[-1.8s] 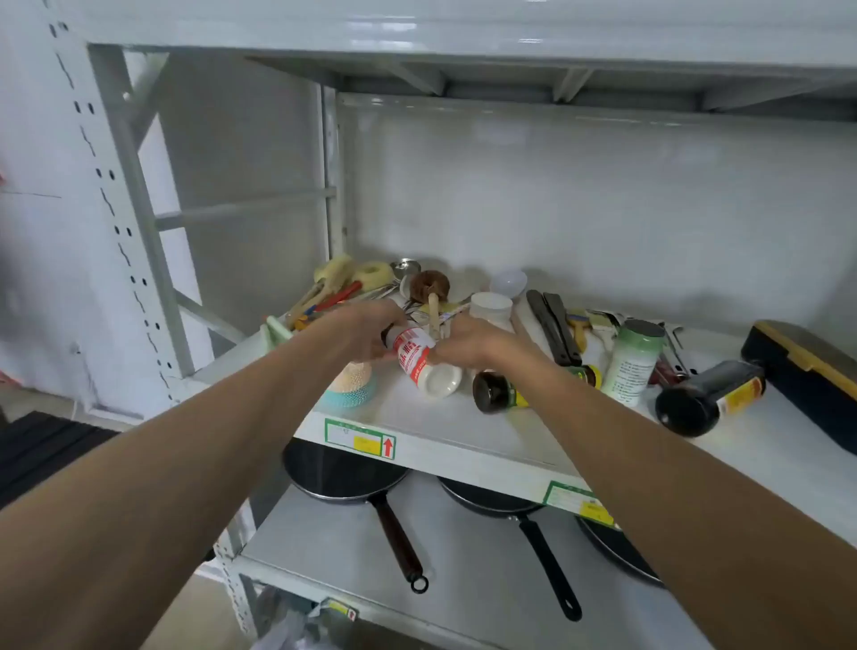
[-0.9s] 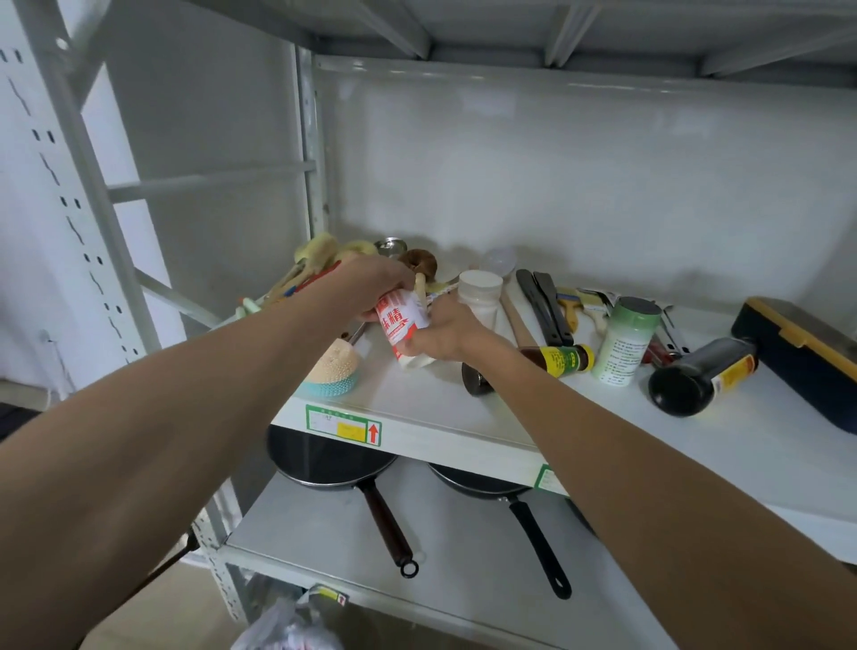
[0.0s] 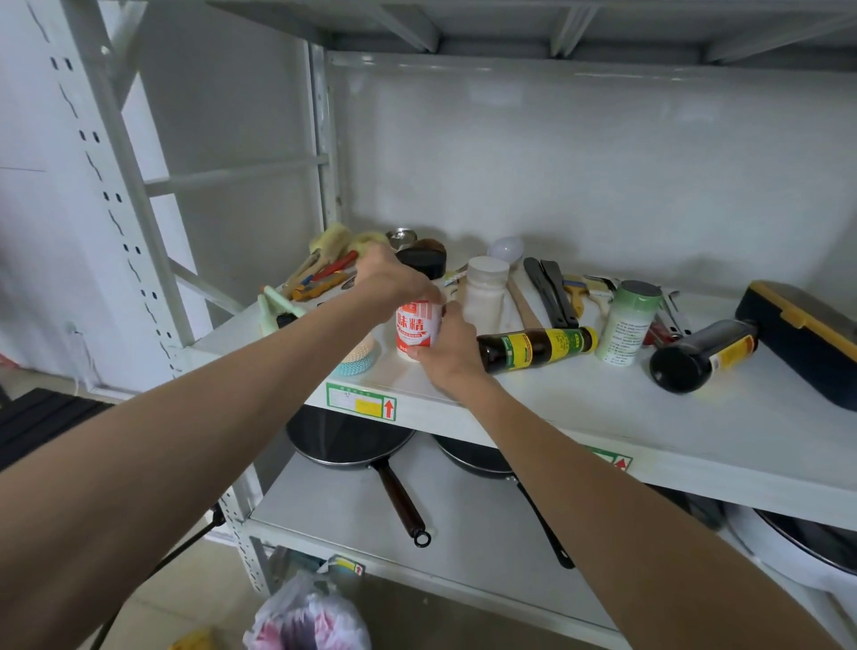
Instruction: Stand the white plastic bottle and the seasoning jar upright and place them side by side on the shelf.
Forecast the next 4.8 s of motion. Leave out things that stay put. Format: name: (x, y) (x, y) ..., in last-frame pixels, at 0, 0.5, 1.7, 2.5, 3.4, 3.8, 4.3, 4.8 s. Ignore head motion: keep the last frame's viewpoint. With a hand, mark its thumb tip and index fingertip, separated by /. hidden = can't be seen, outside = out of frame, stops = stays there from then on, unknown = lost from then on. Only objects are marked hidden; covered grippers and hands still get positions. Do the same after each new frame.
left hand: (453, 295)/(404, 274) (438, 270)/(420, 248) (450, 244)/(451, 218) (477, 269)/(478, 255) (494, 253)/(474, 260) (492, 253)/(473, 266) (498, 261)/(481, 259) (482, 262)/(495, 261)
right hand: (404, 349)/(433, 313) (395, 344)/(438, 313) (512, 314)/(497, 307) (521, 291)/(505, 266) (497, 314)/(484, 283) (487, 321)/(482, 291) (493, 330)/(476, 295) (482, 326)/(489, 294)

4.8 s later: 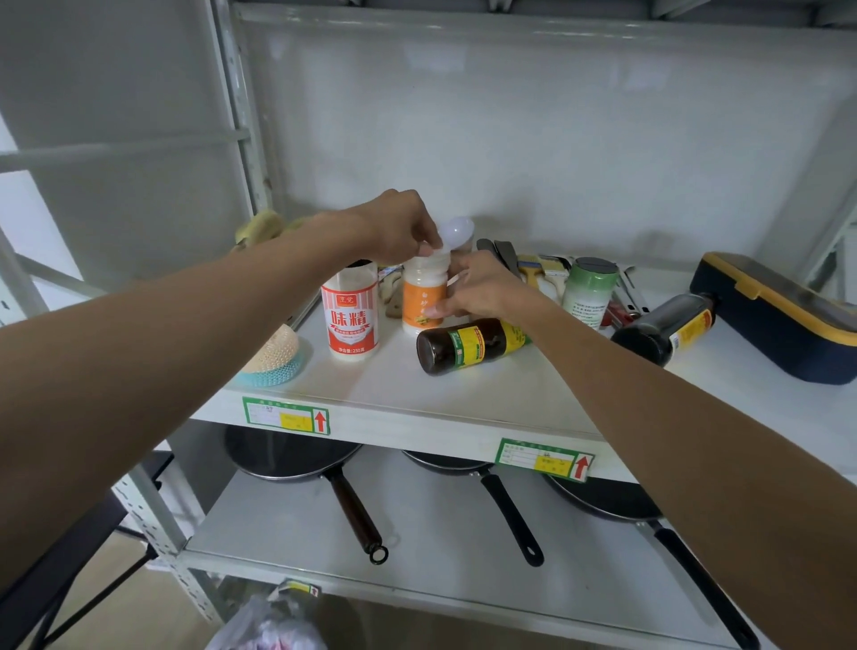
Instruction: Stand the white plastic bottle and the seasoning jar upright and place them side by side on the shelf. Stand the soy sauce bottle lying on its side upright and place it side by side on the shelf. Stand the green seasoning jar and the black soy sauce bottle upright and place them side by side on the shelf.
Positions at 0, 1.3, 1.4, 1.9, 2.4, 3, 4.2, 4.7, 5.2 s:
small sauce bottle with yellow cap: (481, 340) (484, 330) (482, 323) (487, 283) stops
green seasoning jar: (587, 296) (587, 296) (587, 296) (587, 296) (587, 296) (587, 296) (587, 296) (604, 317) (610, 316)
left hand: (421, 244)/(436, 242) (460, 367)/(436, 333) (459, 366)/(434, 331) (497, 358)/(452, 329) (508, 360)/(465, 331) (510, 358)/(472, 326) (476, 351)/(460, 320) (587, 352)/(559, 316) (596, 343)/(569, 310)
right hand: (425, 318)/(434, 281) (490, 322)/(503, 323) (492, 300)/(502, 307) (471, 242)/(498, 244) (478, 245)/(520, 248) (500, 337)/(503, 297) (547, 328)/(550, 297) (569, 274)/(590, 261) (601, 294)/(578, 265)

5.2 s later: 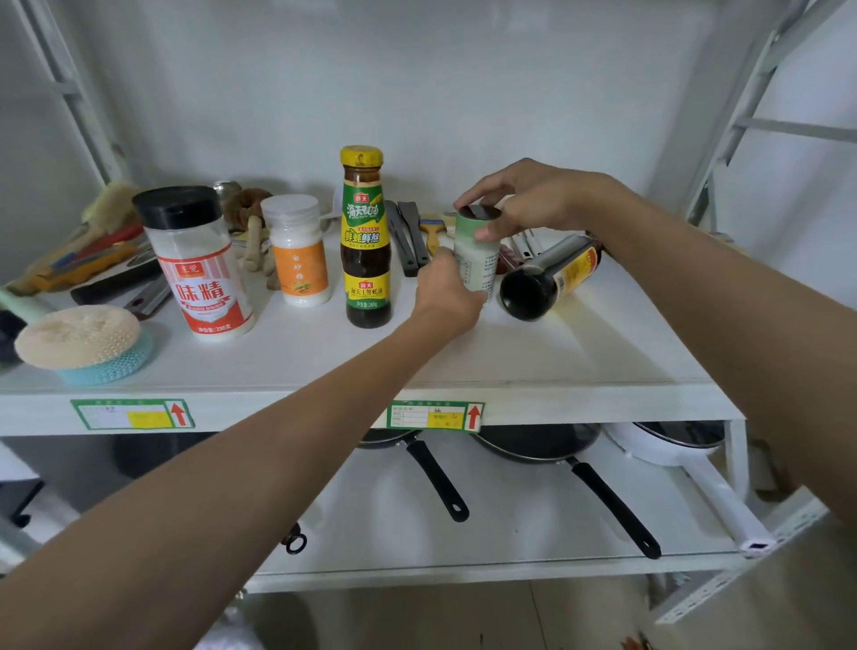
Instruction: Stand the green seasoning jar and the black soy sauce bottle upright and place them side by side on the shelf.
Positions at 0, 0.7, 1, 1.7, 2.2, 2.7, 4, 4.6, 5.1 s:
green seasoning jar: (475, 253) (474, 255) (467, 255) (453, 258) stops
tall black soy sauce bottle: (556, 272) (556, 272) (556, 272) (556, 272) (556, 272) (556, 272) (573, 268) (553, 225) (549, 214)
left hand: (485, 290)/(457, 259) (482, 292)/(440, 256) (482, 288)/(446, 258) (475, 295)/(427, 268) (480, 292)/(428, 266) (489, 291)/(465, 251) (551, 306)/(521, 271) (550, 309)/(501, 274) (548, 318)/(499, 288)
right hand: (481, 237)/(458, 209) (485, 223)/(472, 208) (466, 220)/(452, 214) (477, 225)/(438, 214) (451, 219)/(434, 211) (557, 211)/(554, 225) (555, 244)/(573, 259) (529, 189)/(585, 179) (515, 208)/(575, 175)

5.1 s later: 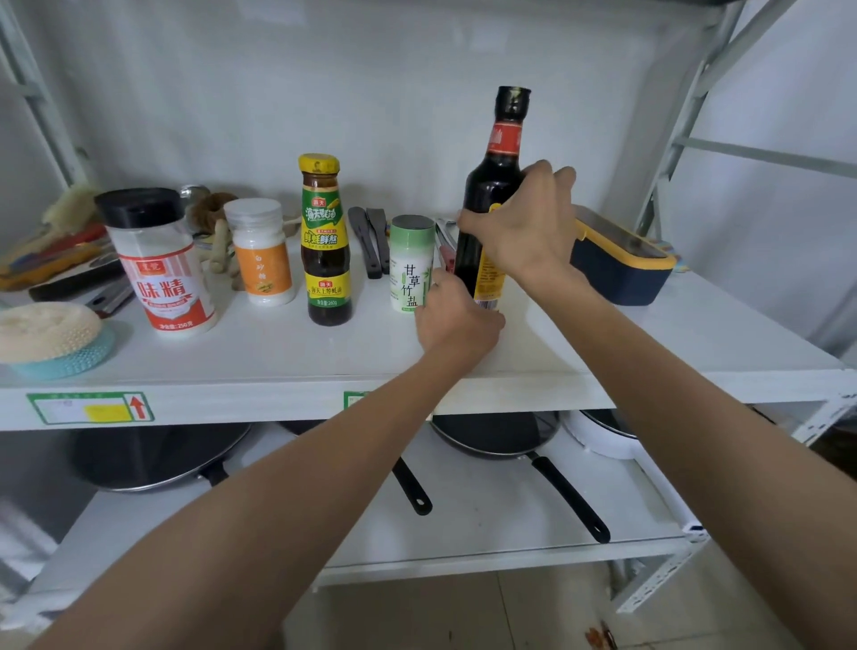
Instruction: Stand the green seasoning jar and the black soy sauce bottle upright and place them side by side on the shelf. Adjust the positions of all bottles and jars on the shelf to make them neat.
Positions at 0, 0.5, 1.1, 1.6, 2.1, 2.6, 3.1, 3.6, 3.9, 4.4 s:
red-labelled seasoning jar with black lid: (158, 263) (158, 263) (158, 263) (158, 263) (158, 263) (158, 263) (157, 264) (166, 263) (168, 262) (192, 261)
white plastic bottle with orange label: (261, 252) (261, 252) (261, 252) (261, 252) (261, 252) (261, 252) (257, 255) (254, 258) (256, 260) (259, 274)
tall black soy sauce bottle: (490, 218) (490, 217) (523, 226) (521, 223) stops
left hand: (497, 314)/(453, 288) (517, 298)/(454, 272) (535, 277)/(490, 260) (506, 278)/(486, 259) (508, 299)/(484, 264) (236, 277)/(217, 252) (145, 243)/(142, 178) (142, 263)/(130, 188) (143, 257)/(129, 184) (171, 256)/(158, 183)
right hand: (461, 213)/(515, 184) (482, 209)/(517, 197) (473, 187)/(542, 176) (496, 204)/(534, 171) (506, 258)/(530, 227) (386, 318)/(399, 304) (198, 263)/(200, 194) (222, 241)/(221, 190) (235, 241)/(233, 191) (242, 255)/(225, 195)

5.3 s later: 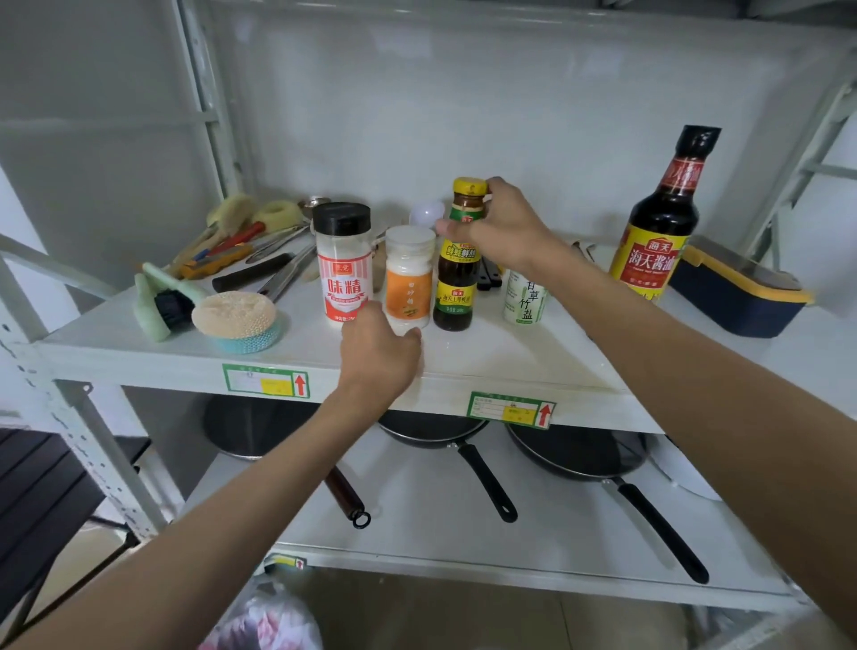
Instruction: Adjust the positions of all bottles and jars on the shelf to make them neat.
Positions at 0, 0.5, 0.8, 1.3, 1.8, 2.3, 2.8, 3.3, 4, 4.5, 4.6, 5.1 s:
white plastic bottle with orange label: (408, 277) (410, 276) (417, 275) (446, 278) (449, 284) stops
small sauce bottle with yellow cap: (461, 256) (499, 262) (505, 264) (511, 265) stops
green seasoning jar: (526, 288) (526, 288) (526, 288) (526, 288) (538, 282) (551, 290) (568, 299) stops
tall black soy sauce bottle: (656, 241) (656, 241) (656, 241) (656, 241) (656, 241) (656, 241) (656, 241) (656, 241) (658, 252) (697, 258) (713, 261) (724, 264)
left hand: (416, 327)/(389, 308) (428, 316)/(401, 302) (427, 308)/(406, 305) (464, 311)/(427, 307) (516, 350)/(490, 320) (553, 352)/(531, 332) (578, 342)/(551, 325) (610, 354)/(592, 315) (718, 174)/(667, 148) (749, 188)/(719, 148) (772, 187)/(737, 149) (597, 357)/(569, 338)
right hand: (432, 223)/(462, 205) (489, 228)/(505, 215) (495, 229)/(510, 217) (503, 251)/(520, 220) (542, 278)/(525, 227) (561, 286)/(541, 242) (589, 300)/(558, 256) (728, 241)/(702, 246) (609, 338)/(639, 304) (646, 344)/(670, 311) (663, 348)/(684, 315) (680, 355)/(696, 320)

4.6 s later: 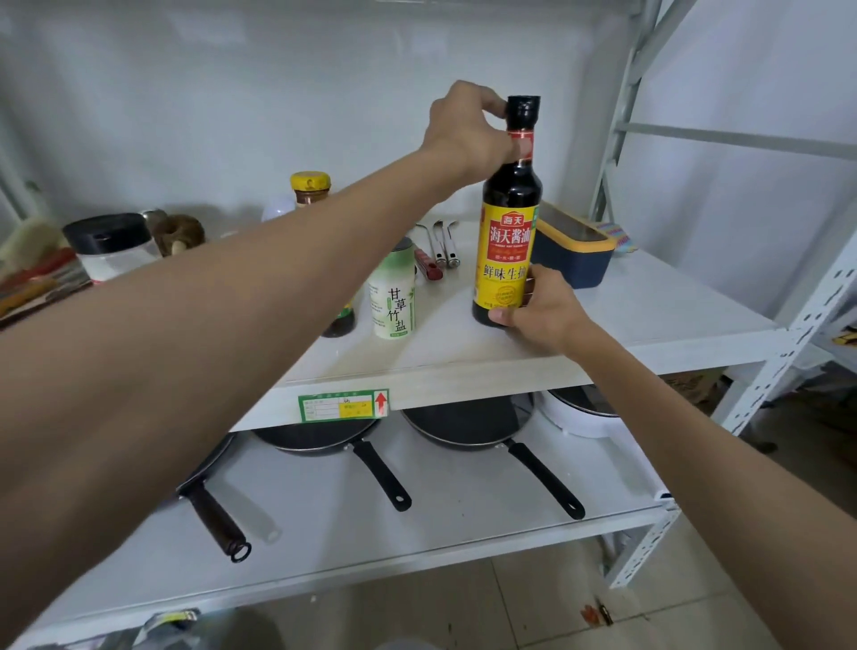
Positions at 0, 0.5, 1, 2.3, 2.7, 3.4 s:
green seasoning jar: (392, 288) (392, 288) (393, 282) (404, 272) stops
left hand: (529, 147)/(501, 113) (405, 336)/(381, 322) (406, 314)/(386, 321) (344, 296)/(339, 275) (257, 323)/(214, 310) (269, 314)/(240, 314)
right hand: (488, 314)/(508, 279) (503, 318)/(517, 282) (484, 318)/(500, 282) (492, 328)/(533, 282) (318, 331)/(342, 316) (322, 316)/(348, 307)

